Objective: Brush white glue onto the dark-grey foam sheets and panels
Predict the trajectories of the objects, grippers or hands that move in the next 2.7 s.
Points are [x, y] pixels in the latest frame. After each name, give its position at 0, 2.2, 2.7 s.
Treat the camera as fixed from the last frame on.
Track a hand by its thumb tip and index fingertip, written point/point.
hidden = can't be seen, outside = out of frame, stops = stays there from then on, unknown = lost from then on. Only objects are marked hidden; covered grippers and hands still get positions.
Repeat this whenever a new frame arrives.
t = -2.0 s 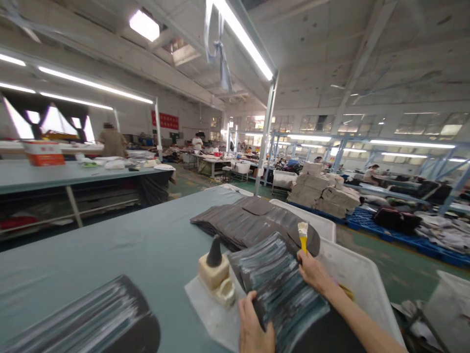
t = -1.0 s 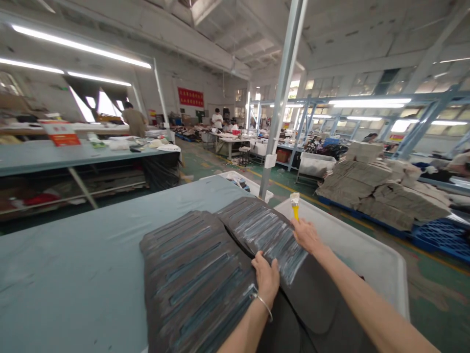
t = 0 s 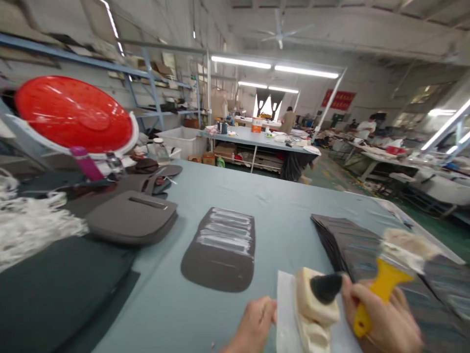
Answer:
yellow-handled glue brush: [386, 278] hidden outside
glue-streaked dark-grey foam sheet: [222, 248] outside [437, 283]
left hand: [275, 301]/[278, 325] outside [399, 248]/[396, 232]
right hand: [343, 286]/[345, 289] outside outside

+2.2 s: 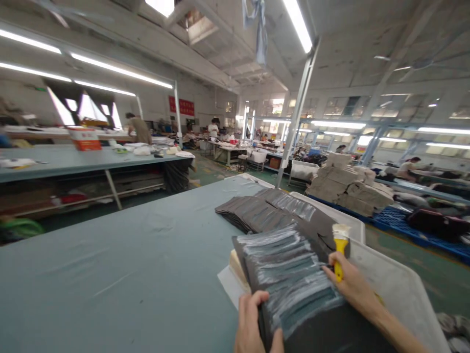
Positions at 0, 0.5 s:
yellow-handled glue brush: [340, 250] [285, 184]
glue-streaked dark-grey foam sheet: [301, 294] [274, 199]
left hand: [277, 319]/[274, 286] [258, 200]/[254, 192]
right hand: [325, 266]/[330, 265] [278, 190]/[282, 189]

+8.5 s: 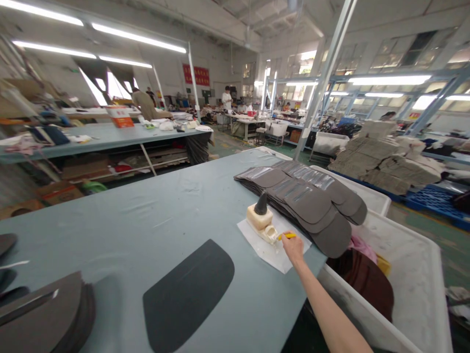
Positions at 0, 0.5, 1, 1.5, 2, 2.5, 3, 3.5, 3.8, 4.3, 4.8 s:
yellow-handled glue brush: [286, 236] [267, 245] [180, 273] [33, 319] outside outside [6, 299] outside outside outside outside
dark green fabric piece: [189, 292] [193, 284] [203, 264] stops
right hand: [284, 236]/[281, 236] [262, 246]/[264, 242] unknown

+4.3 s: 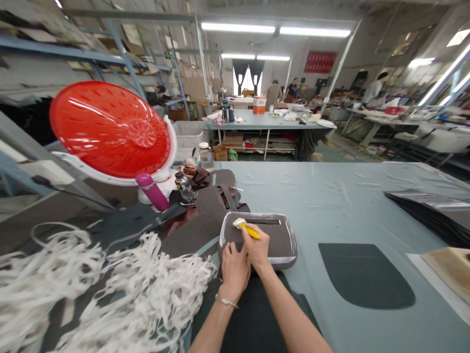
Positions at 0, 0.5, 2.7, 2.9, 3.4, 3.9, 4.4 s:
yellow-handled glue brush: [247, 228] [256, 220] [401, 314] [447, 311] [430, 271] [417, 265] [416, 266]
dark-grey slotted panel: [258, 238] [258, 238] [365, 302] [391, 302] [395, 281] [392, 277] [396, 277]
left hand: [247, 255]/[245, 243] [248, 253]/[246, 241] [371, 286]/[352, 254] [361, 281]/[351, 270] [354, 276]/[341, 275] [342, 273]/[336, 273] [336, 271]/[331, 273]
right hand: [248, 229]/[246, 226] [259, 221]/[256, 218] [390, 310]/[388, 306] [421, 305]/[427, 305] [413, 273]/[417, 271] [407, 269]/[407, 267] [405, 268]/[406, 266]

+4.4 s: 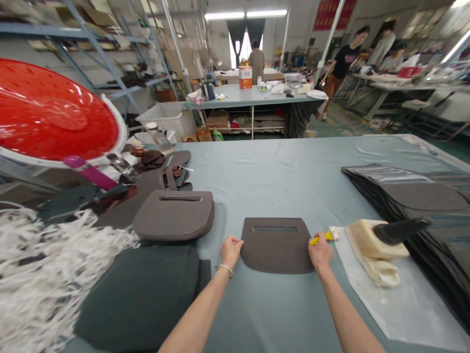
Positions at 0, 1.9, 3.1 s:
yellow-handled glue brush: [323, 237] [214, 271] [331, 264]
dark green fabric piece: [140, 294] [147, 291] [281, 276]
left hand: [242, 241]/[239, 243] [197, 289]/[197, 275] [247, 263]/[243, 248]
right hand: [313, 239]/[316, 237] [204, 292]/[206, 286] [326, 277]/[319, 265]

